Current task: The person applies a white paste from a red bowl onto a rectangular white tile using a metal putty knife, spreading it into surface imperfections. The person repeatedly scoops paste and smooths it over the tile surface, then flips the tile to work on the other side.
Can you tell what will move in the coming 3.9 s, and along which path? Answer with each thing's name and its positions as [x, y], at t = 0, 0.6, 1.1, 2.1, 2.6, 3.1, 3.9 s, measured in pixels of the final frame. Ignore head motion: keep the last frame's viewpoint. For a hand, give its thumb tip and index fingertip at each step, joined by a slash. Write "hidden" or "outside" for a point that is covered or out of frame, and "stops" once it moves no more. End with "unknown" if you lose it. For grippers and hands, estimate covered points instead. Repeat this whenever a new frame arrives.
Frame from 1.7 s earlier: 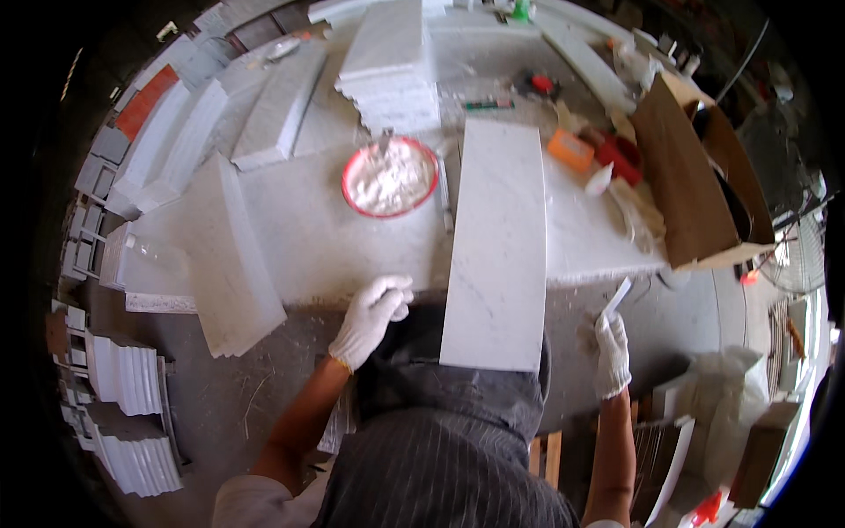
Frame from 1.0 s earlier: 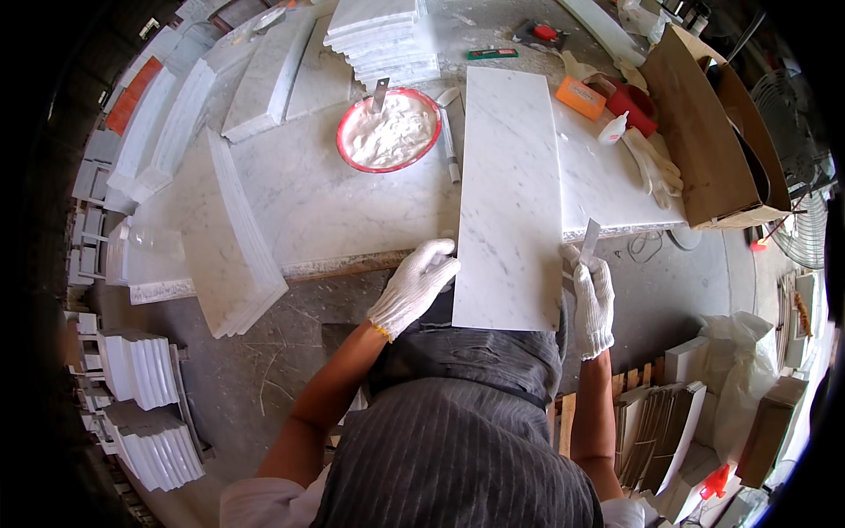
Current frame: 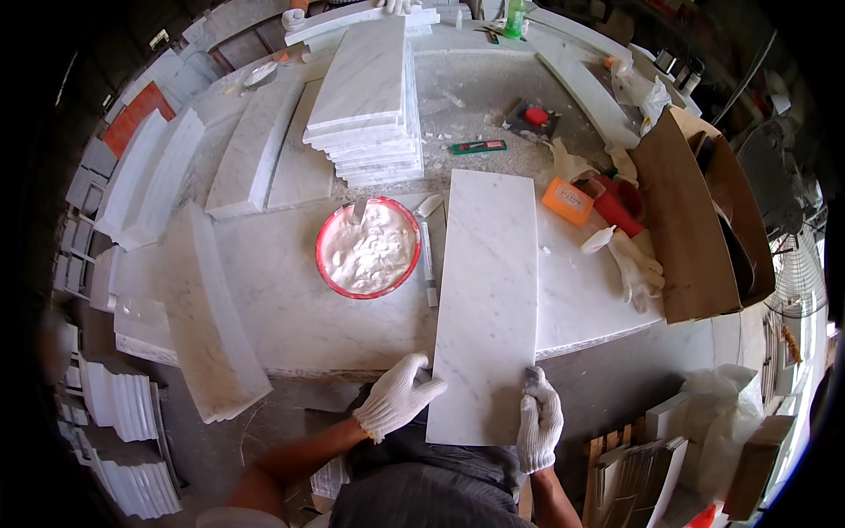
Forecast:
thin metal putty blade: [531, 379] [535, 376] [529, 377] [535, 391] [533, 391] [540, 398] [496, 401]
left hand: [443, 388]/[425, 366] [440, 384]/[424, 367] [440, 382]/[423, 359] [509, 205]/[494, 175] [510, 195]/[491, 178] [499, 191]/[481, 171] [517, 202]/[498, 172]
right hand: [533, 399]/[529, 392] [532, 399]/[528, 393] [525, 401]/[524, 396] [524, 403]/[528, 384] [535, 404]/[527, 400] [527, 410]/[525, 402] [502, 418]/[502, 410]

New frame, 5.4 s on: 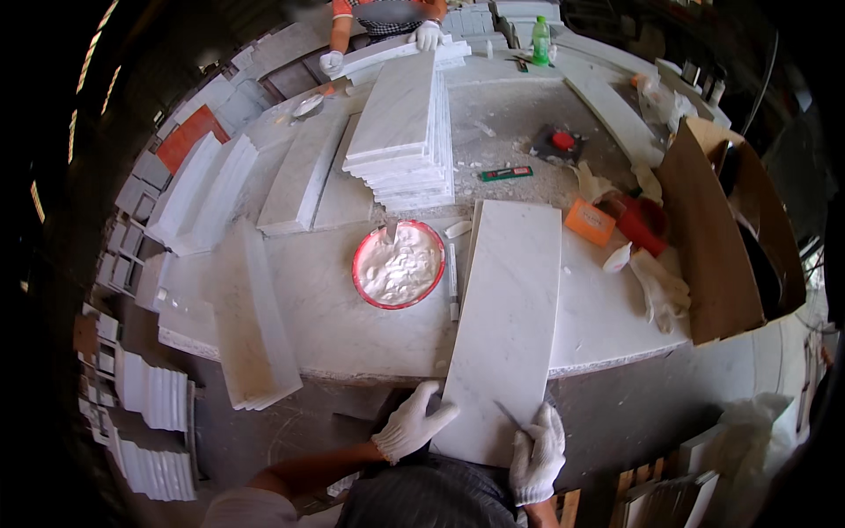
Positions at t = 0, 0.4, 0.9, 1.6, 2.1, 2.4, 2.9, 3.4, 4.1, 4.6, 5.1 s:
rectangular white marble tile: [507, 330] [511, 335] [502, 337] [503, 338] [447, 287] [290, 293] [229, 319] [236, 317] stops
thin metal putty blade: [512, 420] [506, 425] [523, 402] [530, 356] [485, 353] [442, 301] [493, 298] [492, 296] [514, 299] hidden hidden
left hand: [454, 411]/[435, 388] [461, 416]/[430, 405] [455, 401]/[424, 406] [450, 394]/[442, 388] [389, 402]/[392, 379] [267, 395]/[268, 373] [218, 374]/[223, 368] [220, 368]/[226, 362] [207, 358]/[202, 362] [624, 370]/[632, 354] [703, 443]/[713, 435]
right hand: [522, 436]/[527, 429] [514, 441]/[520, 434] [531, 417]/[529, 404] [527, 383]/[523, 379] [479, 382]/[475, 380] [422, 347]/[426, 327] [485, 328]/[487, 322] [487, 324]/[484, 320] [507, 327]/[504, 323] [543, 330]/[539, 326] [581, 339]/[576, 336]

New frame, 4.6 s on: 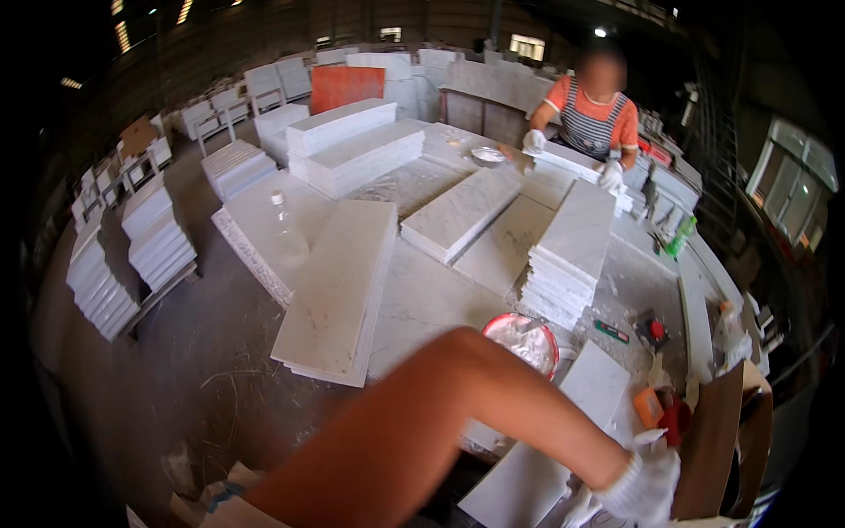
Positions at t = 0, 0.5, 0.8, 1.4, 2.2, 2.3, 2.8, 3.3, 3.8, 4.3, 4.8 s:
thin metal putty blade: hidden hidden hidden hidden [619, 513] [619, 513] [601, 510] [597, 515] [613, 494] [561, 382] [548, 372]
small white squeeze bottle: [648, 437] [648, 437] [648, 437] [648, 437] [648, 437] [648, 437] [648, 437] [651, 438] [616, 446] [485, 401] [490, 405]
left hand: [633, 507]/[642, 499] outside outside [514, 511]/[549, 492] [527, 489]/[540, 517] [514, 496]/[527, 509] [526, 513]/[554, 500] [636, 454]/[649, 433] [606, 460]/[619, 446] [488, 415]/[485, 402] [493, 419]/[493, 402]
right hand: [592, 460]/[587, 456] [605, 479]/[599, 476] [611, 491]/[606, 488] outside/[570, 527] [598, 520]/[597, 515] [600, 521]/[599, 516] [592, 516]/[588, 510] [585, 523]/[582, 516] [600, 508]/[603, 502] [571, 405]/[575, 395] [558, 384]/[562, 375]

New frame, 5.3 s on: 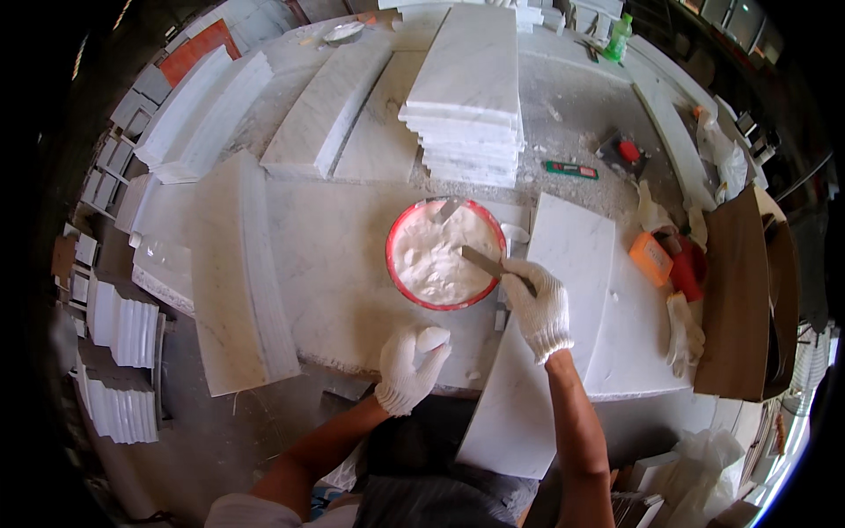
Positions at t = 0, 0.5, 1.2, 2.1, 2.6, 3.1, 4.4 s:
thin metal putty blade: [486, 264] [593, 259] [609, 242] [592, 237] [585, 235] [597, 229] [617, 263]
small white squeeze bottle: [430, 339] [522, 345] [554, 331] [560, 313] [559, 316] [563, 314] [561, 210]
left hand: [445, 346]/[437, 333] [524, 359]/[520, 338] [551, 350]/[548, 327] [560, 333]/[549, 316] [557, 337]/[548, 318] [562, 333]/[551, 315] [549, 219]/[554, 199]
right hand: [508, 279]/[507, 265] [607, 279]/[605, 269] [619, 266]/[627, 254] [605, 258]/[606, 236] [601, 260]/[595, 238] [606, 247]/[602, 228] [620, 293]/[626, 273]

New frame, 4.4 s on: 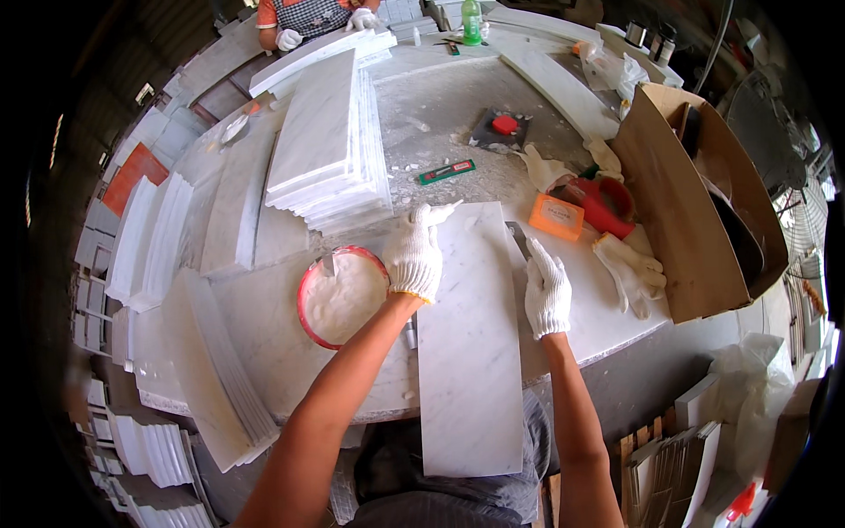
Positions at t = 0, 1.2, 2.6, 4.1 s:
left hand: [432, 229]/[428, 208] [432, 231]/[434, 214] [434, 234]/[438, 216] [426, 234]/[411, 216]

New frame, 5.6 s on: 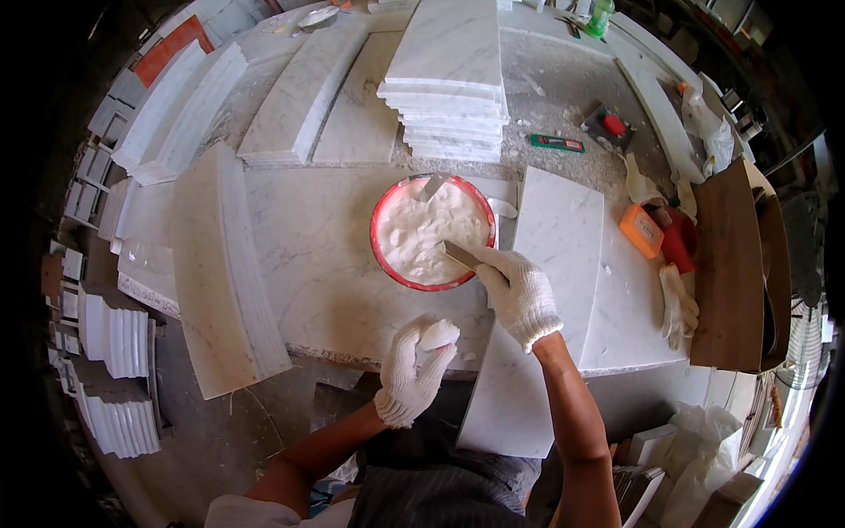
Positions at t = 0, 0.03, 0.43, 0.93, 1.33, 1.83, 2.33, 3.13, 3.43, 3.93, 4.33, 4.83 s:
thin metal putty blade: [465, 257] [463, 258] [484, 269] [556, 259] [561, 258] [543, 256] [556, 247] [539, 256] [552, 241] [613, 270] stops
small white squeeze bottle: [438, 335] [438, 334] [436, 336] [462, 351] [467, 354] [471, 355] [466, 355] [471, 362] [475, 341] [520, 225] [508, 207] [509, 213]
left hand: [446, 348]/[429, 322] [445, 348]/[429, 322] [445, 350]/[430, 324] [468, 361]/[462, 340] [471, 363]/[469, 348] [475, 364]/[475, 349] [474, 369]/[468, 345] [478, 372]/[473, 349] [478, 354]/[473, 327] [511, 237]/[518, 213] [500, 212]/[516, 195] [499, 217]/[517, 203]
right hand: [484, 269]/[479, 252] [483, 270]/[479, 252] [506, 284]/[503, 265] [571, 280]/[573, 264] [574, 281]/[575, 262] [552, 285]/[554, 260] [561, 275]/[565, 251] [553, 279]/[551, 258] [562, 266]/[562, 247] [612, 296]/[621, 280] stops

